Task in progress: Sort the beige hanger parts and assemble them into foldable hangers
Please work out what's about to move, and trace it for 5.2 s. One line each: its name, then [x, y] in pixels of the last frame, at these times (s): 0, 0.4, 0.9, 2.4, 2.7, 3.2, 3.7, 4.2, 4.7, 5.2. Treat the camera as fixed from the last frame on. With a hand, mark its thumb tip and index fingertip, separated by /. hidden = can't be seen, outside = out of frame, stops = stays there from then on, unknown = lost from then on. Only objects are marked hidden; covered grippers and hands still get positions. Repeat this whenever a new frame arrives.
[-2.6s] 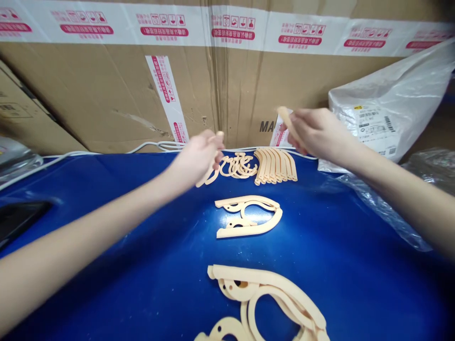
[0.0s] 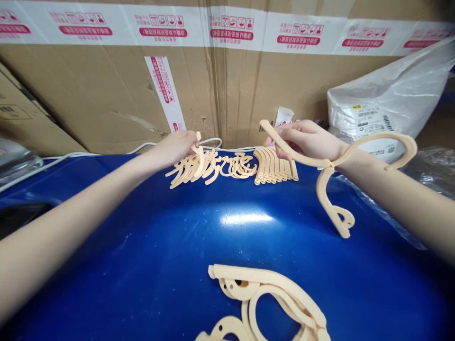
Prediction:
beige foldable hanger: [330, 169] [242, 149] [234, 152] [246, 175] [260, 128] [285, 106] [264, 139] [279, 148] [268, 129] [264, 114]
left hand: [201, 137]/[200, 152] [234, 140]/[238, 163] [249, 143]/[265, 143] [267, 166]/[266, 162] [267, 106]/[265, 138] [264, 104]/[256, 122] [250, 134]/[242, 158] [241, 129]/[239, 151] [247, 115]/[248, 128] [255, 118]/[258, 131]
right hand: [273, 131]/[267, 147] [292, 115]/[303, 108] [270, 138]/[270, 138] [284, 155]/[285, 149] [276, 134]/[280, 152] [283, 110]/[281, 121] [272, 141]/[276, 153] [302, 113]/[303, 110] [288, 123]/[283, 123] [281, 120]/[274, 112]

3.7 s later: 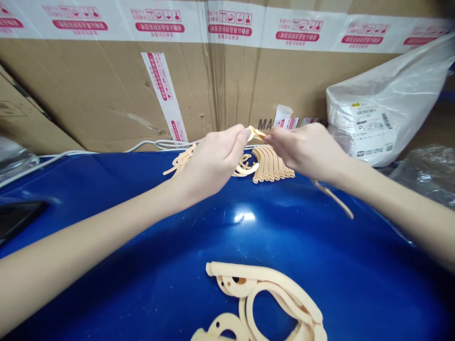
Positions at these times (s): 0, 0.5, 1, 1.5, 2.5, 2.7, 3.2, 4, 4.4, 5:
beige foldable hanger: [262, 135] [277, 145] [267, 126] [263, 110] [267, 145] [266, 149] [262, 158] [266, 157] hidden hidden
beige hanger hook: hidden hidden hidden hidden hidden hidden hidden [226, 136] [235, 144] hidden
left hand: [248, 130]/[240, 154] [239, 125]/[238, 148] [245, 111]/[247, 125] [253, 113]/[256, 127] [216, 158]/[208, 153] [219, 169]/[214, 164] [219, 167]/[216, 169] [224, 139]/[218, 143] [238, 148]/[232, 153] [210, 165]/[204, 168]
right hand: [270, 138]/[274, 150] [301, 110]/[302, 107] [286, 119]/[282, 119] [279, 116]/[273, 108] [272, 144]/[267, 142] [272, 154]/[264, 151] [273, 160]/[265, 159] [259, 153]/[251, 145] [243, 137]/[242, 137] [231, 151]/[227, 154]

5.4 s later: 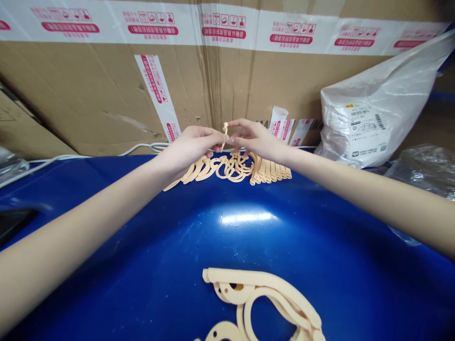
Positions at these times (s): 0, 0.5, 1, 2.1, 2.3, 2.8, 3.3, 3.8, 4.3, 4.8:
beige foldable hanger: [265, 297] [265, 297] [265, 297] [272, 284] [272, 263] [310, 208] [289, 153] [226, 149] [225, 158] [239, 148]
beige hanger hook: [225, 135] [227, 146] [229, 156] hidden hidden hidden hidden hidden hidden hidden
left hand: [227, 139]/[225, 150] [216, 165]/[219, 165] [227, 174]/[222, 164] [227, 182]/[228, 189] [239, 195]/[238, 196] [228, 165]/[224, 172] [190, 135]/[187, 139] [231, 164]/[240, 153] [235, 170]/[231, 175] [259, 160]/[252, 158]
right hand: [227, 141]/[223, 126] [231, 139]/[235, 146] [229, 150]/[226, 153] [237, 271]/[248, 266] [229, 205]/[241, 208] [254, 166]/[252, 173] [274, 103]/[265, 107] [257, 135]/[256, 126] [254, 136]/[253, 148] [268, 146]/[274, 156]

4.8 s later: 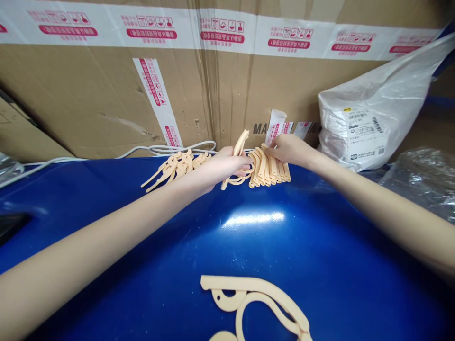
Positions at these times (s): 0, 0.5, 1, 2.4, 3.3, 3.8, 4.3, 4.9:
beige foldable hanger: [237, 152] [246, 151] [248, 151] [241, 138] [277, 116] [247, 132] [286, 121] [278, 156]
left hand: [257, 163]/[250, 162] [260, 167]/[257, 163] [263, 164]/[260, 163] [225, 143]/[215, 167] [251, 132]/[253, 150] [233, 136]/[242, 146] unknown
right hand: [267, 149]/[273, 159] [264, 150]/[262, 156] [261, 151]/[259, 155] [258, 146]/[249, 147] [304, 92]/[308, 89] [253, 136]/[256, 138] [278, 107]/[272, 123] [276, 154]/[269, 152]

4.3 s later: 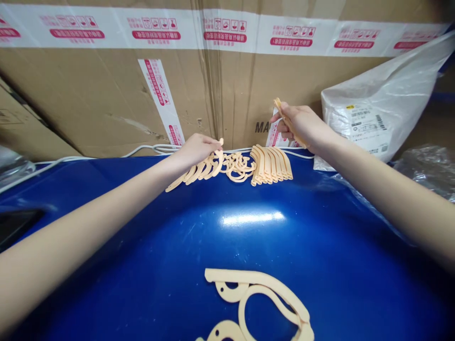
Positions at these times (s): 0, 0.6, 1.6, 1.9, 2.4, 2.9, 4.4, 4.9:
beige foldable hanger: [287, 119] [279, 154] [266, 162] hidden hidden hidden hidden hidden
beige foldable hanger: [263, 306] [263, 306] [263, 306] [263, 306] [264, 302] [263, 240] [238, 140] [230, 156]
right hand: [279, 105]/[274, 121] [278, 152]/[270, 150] [279, 163]/[267, 163] [278, 161]/[267, 159] [239, 275]/[241, 273] [232, 189]/[240, 185] [285, 125]/[306, 118] [257, 151]/[259, 154]

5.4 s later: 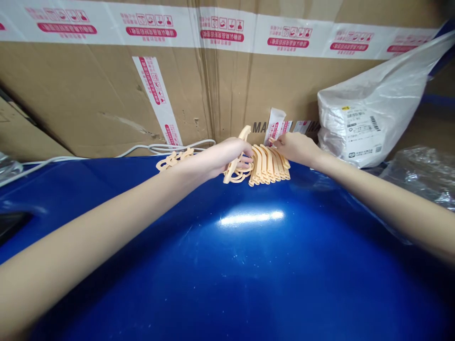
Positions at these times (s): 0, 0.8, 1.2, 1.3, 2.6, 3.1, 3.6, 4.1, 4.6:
beige foldable hanger: [237, 153] [243, 155] [241, 155] [242, 156] [240, 153] [259, 134] [248, 145] [311, 161] [266, 121]
left hand: [253, 156]/[253, 148] [259, 159]/[260, 150] [254, 141]/[253, 143] [254, 142]/[252, 145] [249, 99]/[247, 138] [245, 103]/[241, 123] [229, 153]/[214, 171] [230, 149]/[224, 162] [239, 130]/[244, 152]
right hand: [273, 142]/[278, 149] [272, 147]/[269, 152] [265, 136]/[265, 144] [265, 136]/[265, 143] [254, 128]/[256, 154] [257, 122]/[261, 134] [256, 149]/[254, 151] [270, 121]/[262, 135] [292, 113]/[306, 106]

